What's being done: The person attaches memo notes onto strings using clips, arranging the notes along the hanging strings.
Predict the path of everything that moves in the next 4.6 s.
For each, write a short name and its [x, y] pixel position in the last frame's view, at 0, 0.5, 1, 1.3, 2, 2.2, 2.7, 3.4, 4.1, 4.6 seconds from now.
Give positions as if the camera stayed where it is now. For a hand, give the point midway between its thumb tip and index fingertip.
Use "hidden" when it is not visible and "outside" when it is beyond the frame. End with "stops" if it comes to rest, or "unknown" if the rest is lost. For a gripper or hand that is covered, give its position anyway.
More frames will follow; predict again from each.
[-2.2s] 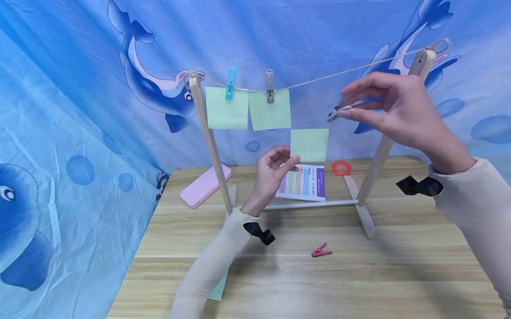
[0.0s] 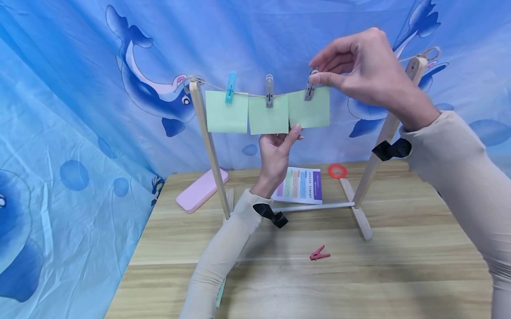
light green memo note: [220, 292] [220, 292] [220, 292] [220, 292] [220, 292] [220, 292] [220, 292] [220, 292] [211, 282] [211, 282]
left hand: [291, 122] [290, 124] [289, 140] [284, 155] [253, 194] [245, 208] [222, 241] [208, 268] [207, 276] [205, 280]
right hand: [310, 74] [308, 73] [328, 78] [342, 94] [350, 162] [342, 182] [332, 218] [323, 247] [320, 253] [320, 253]

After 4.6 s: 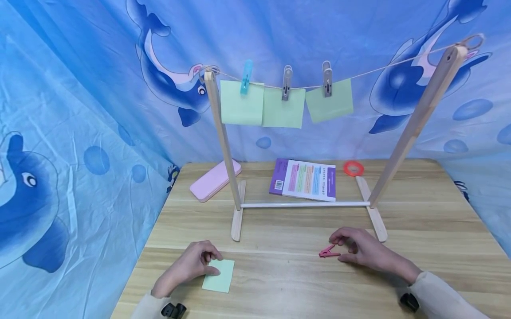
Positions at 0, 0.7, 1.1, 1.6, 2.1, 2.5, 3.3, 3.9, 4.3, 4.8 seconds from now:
light green memo note: [218, 276] [219, 275] [223, 271] [241, 259] [256, 246] [269, 242] [302, 221] [325, 195] [333, 166] [352, 139]
red plastic clothespin: [328, 252] [327, 251] [328, 248] [339, 240] [349, 230] [362, 214] [370, 172] [378, 129] [385, 105] [394, 67]
left hand: [215, 269] [215, 269] [215, 270] [226, 261] [240, 253] [253, 246] [283, 217] [303, 192] [313, 168] [332, 148]
right hand: [331, 252] [330, 253] [333, 253] [337, 245] [344, 235] [357, 218] [372, 176] [385, 129] [396, 101] [406, 54]

